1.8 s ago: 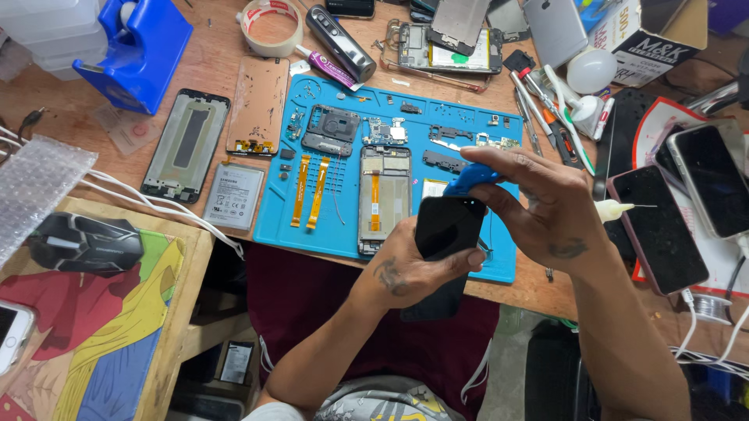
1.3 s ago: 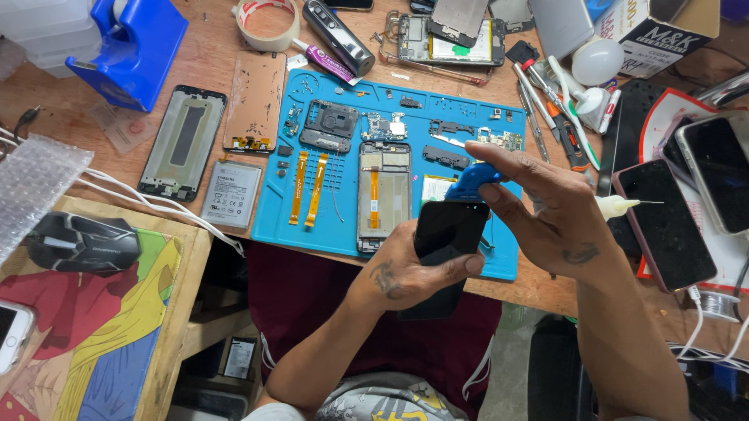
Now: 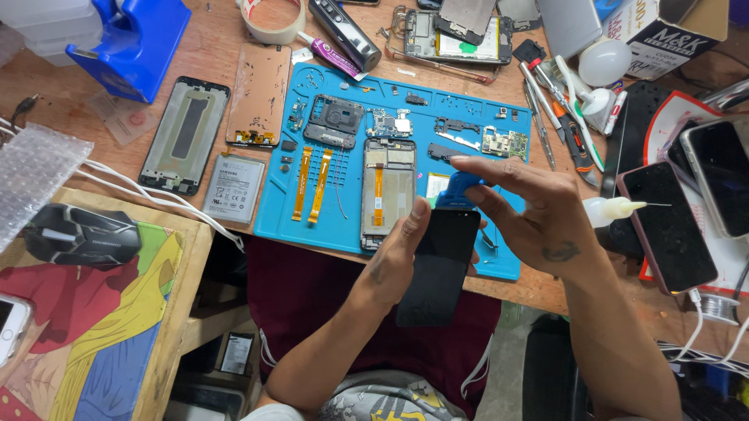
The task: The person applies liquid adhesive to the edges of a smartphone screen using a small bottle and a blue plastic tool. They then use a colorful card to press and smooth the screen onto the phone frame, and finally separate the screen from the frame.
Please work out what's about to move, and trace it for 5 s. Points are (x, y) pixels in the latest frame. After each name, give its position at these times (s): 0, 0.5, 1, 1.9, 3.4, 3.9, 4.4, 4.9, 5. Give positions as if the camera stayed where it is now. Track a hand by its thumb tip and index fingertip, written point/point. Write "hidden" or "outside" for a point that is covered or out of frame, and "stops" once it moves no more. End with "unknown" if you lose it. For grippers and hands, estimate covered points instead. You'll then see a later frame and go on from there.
blue plastic blade scraper: (460, 191) (455, 200) (459, 192) (442, 181) (440, 183) (440, 184) (446, 186) (455, 190) (457, 190)
small translucent needle-tip bottle: (599, 212) (599, 212) (599, 212) (599, 212) (518, 225) (527, 225) (594, 204) stops
left hand: (412, 203)/(471, 218) (410, 203)/(472, 237) (422, 202)/(477, 226) (408, 194)/(463, 210) (406, 195)/(465, 218) (408, 196)/(467, 221) (413, 200)/(469, 224) (421, 201)/(475, 228) (422, 201)/(476, 228)
right hand: (468, 196)/(460, 162) (467, 209)/(461, 177) (476, 195)/(464, 160) (620, 226)/(717, 214) (502, 234)/(533, 211) (506, 236)/(545, 209) (571, 207)/(618, 184) (592, 222)/(681, 201) (626, 241)/(707, 215)

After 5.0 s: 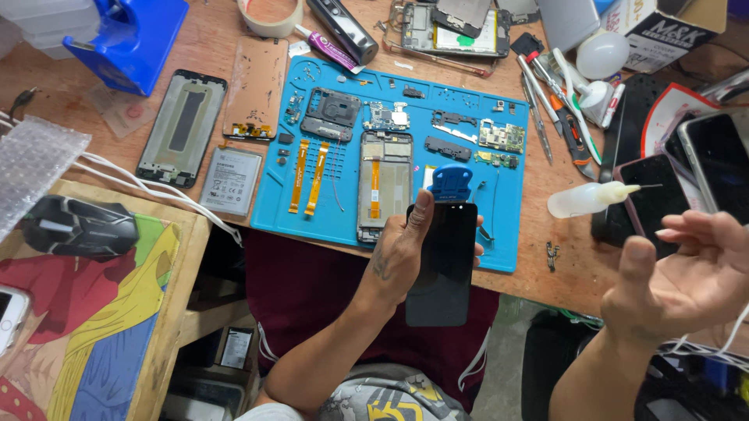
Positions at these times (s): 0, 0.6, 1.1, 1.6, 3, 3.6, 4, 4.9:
black smartphone screen: (441, 264) (446, 285) (441, 281) stops
blue plastic blade scraper: (452, 184) (466, 209) (469, 208) (472, 209) (467, 224) stops
left hand: (417, 195)/(471, 221) (429, 216)/(473, 253) (405, 222)/(437, 197) (404, 229)/(443, 212) (405, 234)/(458, 223) (402, 253)/(429, 264) (401, 229)/(439, 211) (402, 230)/(437, 224)
right hand: (619, 233)/(698, 206) (472, 222)/(477, 190) (476, 220)/(483, 189) (474, 229)/(486, 191) (470, 240)/(486, 210) (475, 241)/(484, 201) (475, 236)/(493, 197) (467, 240)/(482, 205)

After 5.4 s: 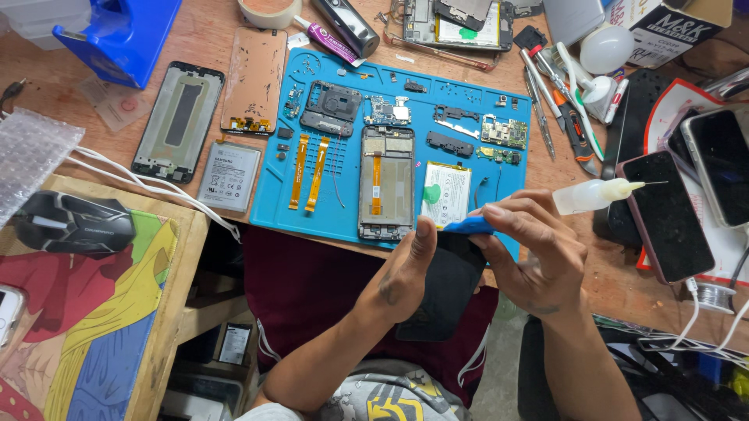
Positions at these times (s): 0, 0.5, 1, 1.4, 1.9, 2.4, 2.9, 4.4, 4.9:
blue plastic blade scraper: (468, 226) (460, 224) (465, 220) (458, 229) (464, 226) (465, 228) (460, 224) (450, 232) (466, 230)
left hand: (411, 231)/(459, 210) (429, 230)/(431, 268) (409, 243)/(463, 268) (408, 245)/(458, 271) (411, 254)/(467, 278) (417, 253)/(470, 273) (437, 241)/(464, 280) (475, 308)/(457, 287) (492, 308)/(485, 272)
right hand: (471, 237)/(491, 209) (466, 237)/(477, 204) (475, 235)/(478, 198) (463, 243)/(477, 210) (478, 241)/(479, 203) (484, 243)/(481, 209) (483, 236)/(474, 201) (464, 254)/(463, 212) (470, 271)/(479, 205)

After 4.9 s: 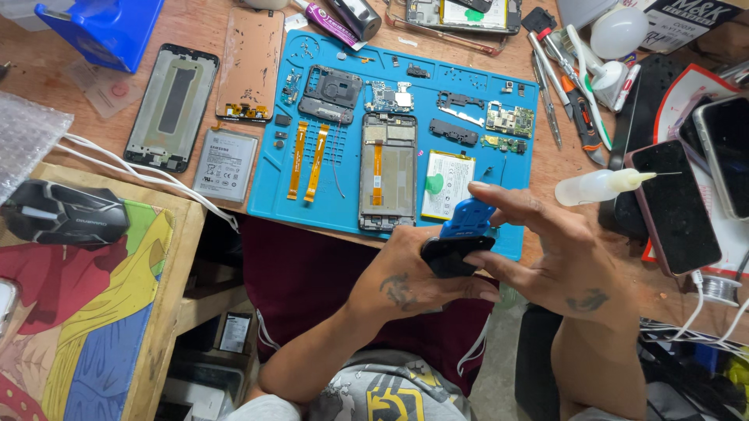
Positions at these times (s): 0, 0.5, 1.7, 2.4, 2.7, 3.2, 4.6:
black smartphone screen: (451, 262) (489, 237) (479, 214) (469, 195) (471, 217) (477, 232) (474, 233)
blue plastic blade scraper: (468, 219) (514, 213) (501, 134) (430, 127) (411, 180) (414, 218) (411, 223)
left hand: (495, 298)/(488, 261) (537, 252)/(525, 220) (487, 149)/(483, 165) (427, 142)/(436, 167) (417, 189)/(432, 189) (428, 226)/(432, 232) (426, 220)/(438, 225)
right hand: (472, 260)/(482, 194) (528, 225)/(534, 184) (504, 156)/(517, 99) (448, 243)/(504, 155) (466, 260)/(489, 181) (475, 279)/(487, 197) (482, 276)/(482, 196)

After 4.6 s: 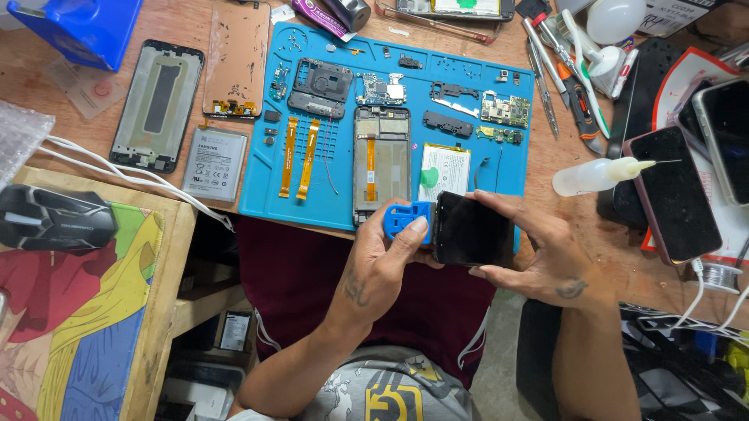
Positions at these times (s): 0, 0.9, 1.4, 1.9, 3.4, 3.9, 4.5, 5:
black smartphone screen: (473, 232) (465, 242) (483, 227) (471, 180) (409, 236) stops
blue plastic blade scraper: (407, 222) (419, 243) (624, 261) (488, 255) (480, 219) (481, 217) (479, 216) (474, 220)
left hand: (422, 220)/(435, 223) (457, 262)/(454, 225) (427, 237)/(420, 200) (449, 255)/(426, 226) (442, 254)/(442, 244) (444, 251)/(446, 248) (443, 252)/(446, 249) (437, 245)/(441, 250)
right hand: (481, 274)/(481, 192) (423, 251)/(412, 212) (672, 265)/(675, 229) (498, 237)/(480, 217) (477, 233)/(494, 200) (475, 227)/(493, 195) (475, 226)/(492, 196) (471, 235)/(486, 210)

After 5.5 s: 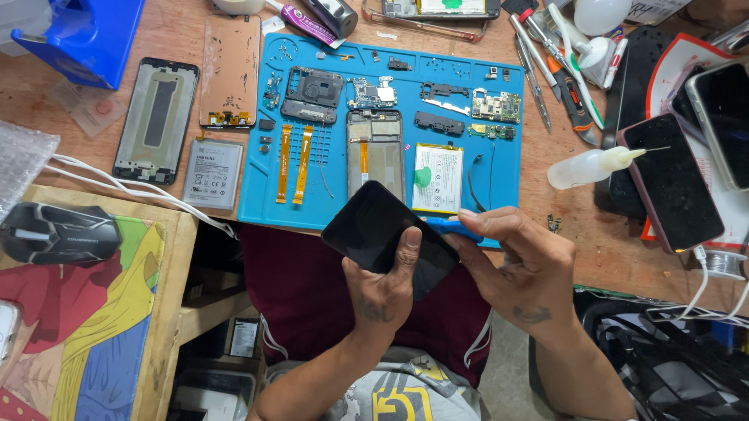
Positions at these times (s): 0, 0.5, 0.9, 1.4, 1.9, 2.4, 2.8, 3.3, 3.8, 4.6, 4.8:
black smartphone screen: (390, 240) (389, 237) (391, 239) (399, 235) (418, 231) (409, 228) (402, 228) stops
blue plastic blade scraper: (453, 228) (455, 225) (459, 229) (458, 211) (474, 204) (465, 198) (461, 199) (456, 196) stops
small translucent needle-tip bottle: (589, 167) (589, 167) (589, 167) (589, 167) (589, 167) (589, 167) (590, 170) (528, 268) (518, 278) (522, 285) (543, 259)
left hand: (421, 234)/(420, 241) (398, 231)/(403, 242) (409, 230)/(411, 246) (388, 227)/(413, 214) (409, 221)/(441, 197) (398, 220)/(433, 194) (388, 225)/(425, 194) (367, 223)/(417, 189) (372, 222)/(416, 190) (372, 221)/(422, 187) (370, 222)/(424, 189)
right hand: (453, 243)/(463, 220) (453, 236)/(463, 209) (456, 241)/(466, 218) (459, 222)/(466, 185) (505, 211)/(519, 164) (577, 198)/(681, 168) (562, 184)/(607, 170) (518, 278)/(543, 232) (509, 277)/(525, 239) (502, 284)/(529, 252) (536, 269)/(572, 234)

